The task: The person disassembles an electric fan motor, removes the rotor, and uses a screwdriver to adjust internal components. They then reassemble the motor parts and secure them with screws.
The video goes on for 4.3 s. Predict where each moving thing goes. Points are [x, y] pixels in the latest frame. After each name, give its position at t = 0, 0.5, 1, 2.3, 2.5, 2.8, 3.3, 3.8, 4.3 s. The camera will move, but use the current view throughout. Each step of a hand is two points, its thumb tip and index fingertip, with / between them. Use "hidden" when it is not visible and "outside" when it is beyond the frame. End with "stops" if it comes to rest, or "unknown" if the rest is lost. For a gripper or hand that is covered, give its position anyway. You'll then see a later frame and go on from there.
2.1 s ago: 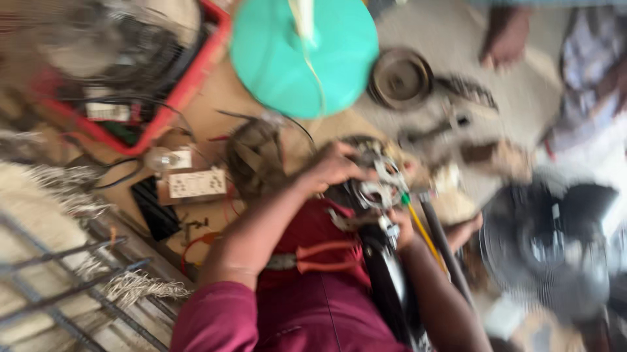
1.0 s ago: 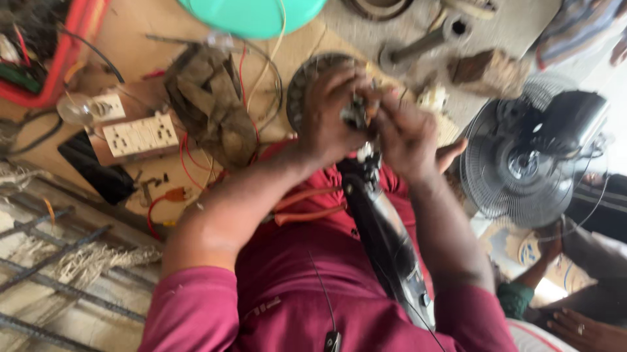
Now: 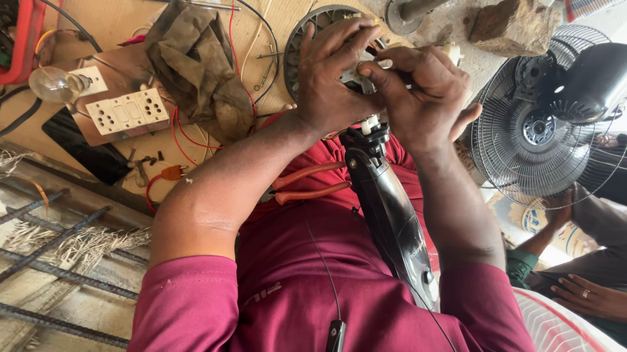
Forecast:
silver metal motor end cover: [361, 70] [360, 72] [376, 69] [374, 81] stops
long thin motor screw: hidden hidden hidden hidden hidden [352, 128] [382, 115] [409, 104] [411, 110]
long thin motor screw: [269, 55] [269, 55] [269, 55] [269, 55] [269, 55] [269, 55] [269, 55] [269, 55] [286, 66]
left hand: [386, 95]/[376, 26] [379, 92]/[377, 29] [401, 86]/[392, 25] [285, 65]/[284, 63] [278, 53]/[275, 49] [342, 131]/[345, 118] [367, 156]/[370, 133] [262, 75]/[261, 66] [275, 71]/[277, 64]
right hand: [364, 71]/[383, 54] [369, 72]/[384, 61] [447, 91]/[453, 88] [451, 120]/[453, 116] [462, 117]/[460, 112] [368, 173]/[373, 139] [423, 158]/[423, 152] [434, 117]/[430, 110] [420, 110]/[421, 102]

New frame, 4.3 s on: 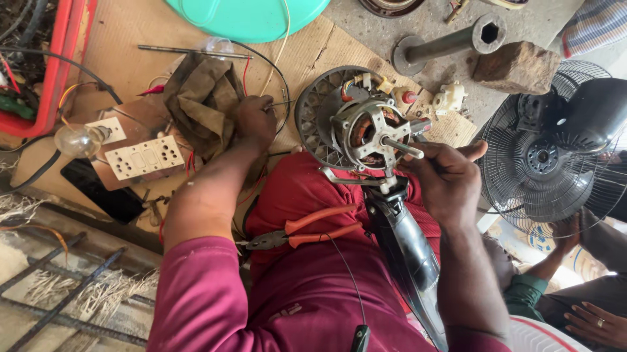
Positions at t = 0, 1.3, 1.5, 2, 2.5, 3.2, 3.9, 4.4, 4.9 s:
screwdriver with green handle and yellow shaft: hidden [421, 156] [431, 162] [556, 178] outside [601, 224] [590, 220] [572, 209] [535, 203]
long thin motor screw: [279, 104] [327, 135] [332, 133] hidden hidden [338, 128] stops
left hand: [269, 108]/[270, 101] [318, 120]/[315, 118] [324, 119]/[320, 118] [349, 131]/[340, 129] [336, 133]/[336, 117] [342, 135]/[345, 118] [343, 134]/[346, 116] [346, 136]/[347, 117] [348, 140]/[348, 122]
right hand: [413, 157]/[413, 149] [422, 169]/[427, 158] [432, 176]/[438, 163] [544, 188]/[558, 172] outside [535, 227]/[571, 208] [517, 221]/[553, 207] [488, 202]/[543, 177] [455, 178]/[512, 162]

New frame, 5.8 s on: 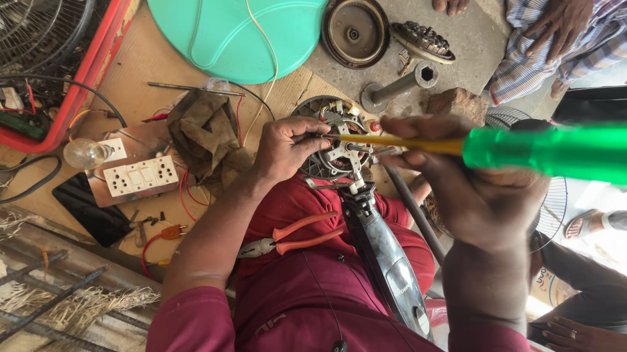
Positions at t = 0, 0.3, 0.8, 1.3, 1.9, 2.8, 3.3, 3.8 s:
screwdriver with green handle and yellow shaft: [451, 147] [450, 126] [429, 120] [418, 118] [399, 118] [408, 132] [432, 132] [434, 119]
left hand: [327, 146]/[327, 131] [326, 145]/[328, 130] [369, 146]/[360, 124] [365, 138]/[363, 121] [366, 139]/[357, 120] [357, 139]/[368, 132] [339, 158]/[319, 128] [345, 162]/[327, 135]
right hand: [422, 153]/[433, 127] [399, 131]/[420, 108] [372, 126]/[389, 107] [385, 130]/[374, 108] [362, 131]/[382, 119] [431, 158]/[474, 123] [510, 143]/[537, 123] [546, 128]/[547, 114]

